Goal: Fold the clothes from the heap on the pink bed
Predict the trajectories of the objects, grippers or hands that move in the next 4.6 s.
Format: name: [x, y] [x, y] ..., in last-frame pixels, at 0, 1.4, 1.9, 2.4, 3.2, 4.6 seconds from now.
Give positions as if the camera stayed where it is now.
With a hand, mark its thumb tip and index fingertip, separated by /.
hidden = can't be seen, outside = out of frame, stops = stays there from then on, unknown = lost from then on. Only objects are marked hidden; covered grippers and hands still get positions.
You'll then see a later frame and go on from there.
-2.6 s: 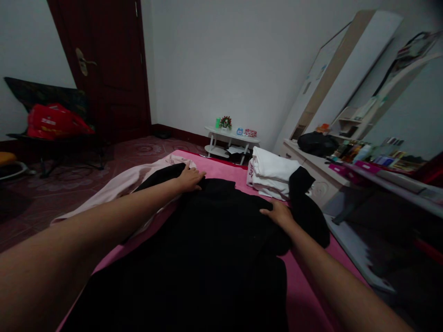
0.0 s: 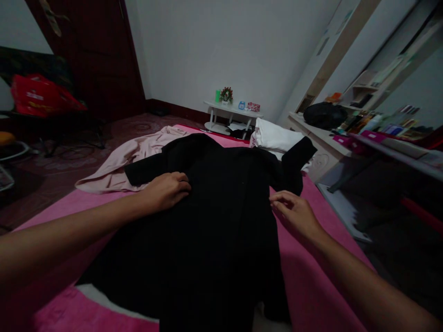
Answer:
left hand: [187, 193]/[190, 192] [163, 185]/[152, 192] [157, 212]/[156, 203] [198, 193]/[203, 184] [229, 182]/[225, 168] unknown
right hand: [274, 202]/[270, 200] [342, 242]/[350, 253] [285, 231]/[287, 233] [269, 185]/[269, 180] [279, 172]/[281, 173] [241, 177]/[244, 169]

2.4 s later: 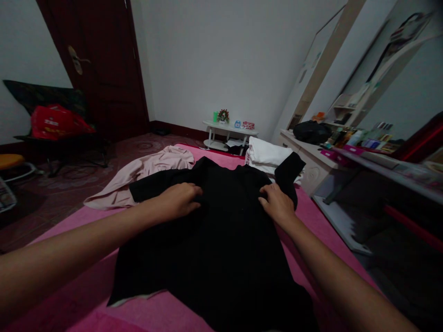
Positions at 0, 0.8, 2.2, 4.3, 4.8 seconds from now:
black long-sleeved top: [225, 231] [228, 225] [217, 224] [226, 225] [218, 235]
left hand: [197, 205]/[201, 198] [226, 195]/[222, 183] unknown
right hand: [262, 197]/[262, 192] [272, 185]/[275, 186] [238, 190]/[240, 183] [291, 302]/[283, 307] [280, 276]/[270, 274]

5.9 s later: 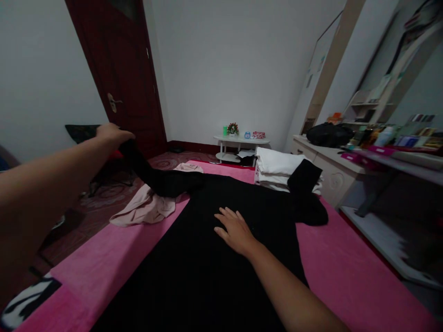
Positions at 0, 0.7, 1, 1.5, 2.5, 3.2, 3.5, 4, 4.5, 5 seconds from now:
black long-sleeved top: [228, 244] [230, 250] [229, 252] [218, 255] [248, 243] [244, 236] [244, 237] [250, 254] [247, 251] [244, 251]
left hand: [140, 131]/[133, 140] [195, 205]/[192, 200] [171, 243]/[163, 237] [159, 259]/[163, 239] [212, 315]/[239, 300] [231, 202]/[228, 191] [232, 202]/[230, 192] [228, 206]/[227, 197] [225, 272]/[212, 252] [222, 245]/[222, 249]
right hand: [216, 229]/[214, 216] [226, 220]/[218, 218] [227, 195]/[231, 183] [229, 195]/[222, 187] [267, 204]/[262, 198] [229, 186]/[223, 182] [225, 185]/[228, 179] [229, 191]/[231, 185] [233, 210]/[230, 201] [241, 199]/[233, 197]

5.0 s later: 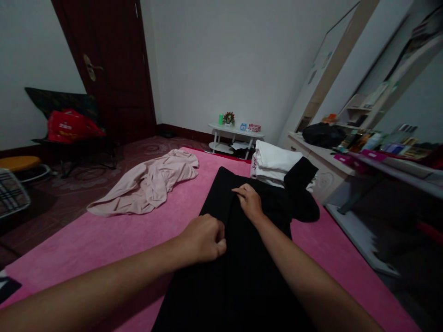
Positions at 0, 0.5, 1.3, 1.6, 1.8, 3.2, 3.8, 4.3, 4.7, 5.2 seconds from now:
black long-sleeved top: [239, 244] [241, 235] [240, 230] [241, 237] [242, 240] [244, 243] [241, 242] [240, 236] stops
left hand: [221, 242]/[220, 246] [233, 244]/[228, 255] [244, 219]/[238, 191] [245, 218]/[243, 197] [244, 218]/[242, 197] [240, 216]/[239, 197] [233, 195]/[236, 195] [229, 186]/[226, 181] [226, 191]/[225, 178] [228, 185]/[227, 177]
right hand: [239, 193]/[231, 190] [247, 190]/[238, 190] [249, 182]/[248, 181] [258, 182]/[254, 179] [270, 192]/[275, 180] [277, 238]/[271, 225] [268, 257]/[271, 256] [214, 292]/[208, 296] [237, 271]/[214, 280] [219, 263]/[215, 261]

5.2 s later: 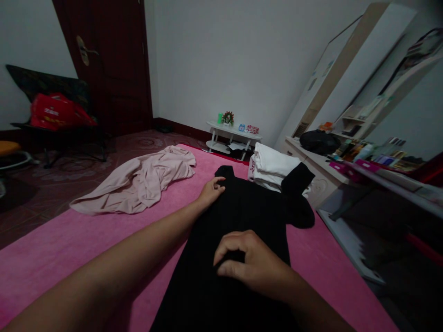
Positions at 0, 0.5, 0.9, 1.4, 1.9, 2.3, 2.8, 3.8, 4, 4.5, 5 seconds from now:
black long-sleeved top: [239, 240] [238, 236] [239, 233] [237, 235] [238, 237] [235, 242] [237, 252] [243, 240] [241, 235] [240, 230] [240, 228]
left hand: [226, 187]/[225, 179] [231, 184]/[234, 180] [225, 177]/[231, 173] [230, 184]/[235, 174] [228, 183]/[234, 178] [225, 195]/[225, 185] [198, 269]/[216, 228] [217, 224]/[220, 205] [221, 201]/[220, 188] [232, 193]/[231, 184] [222, 181]/[224, 172]
right hand: [217, 274]/[212, 272] [240, 191]/[239, 192] [245, 197]/[245, 201] [247, 200]/[243, 196] [242, 208]/[227, 195] [241, 211]/[226, 196] [247, 293]/[213, 262] [231, 295]/[217, 285] [242, 271]/[220, 269] [249, 245]/[230, 239] [240, 254]/[230, 250]

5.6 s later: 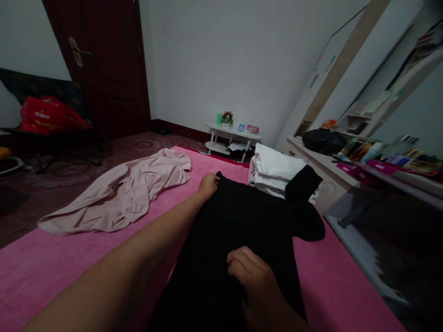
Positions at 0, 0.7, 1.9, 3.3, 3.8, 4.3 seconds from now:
black long-sleeved top: [241, 247] [241, 247] [238, 254] [242, 291] outside [223, 278]
left hand: [216, 182]/[221, 180] [226, 184]/[223, 186] unknown
right hand: [236, 287]/[230, 283] [236, 291]/[227, 282] [354, 212]/[350, 215] outside outside outside/[221, 329]

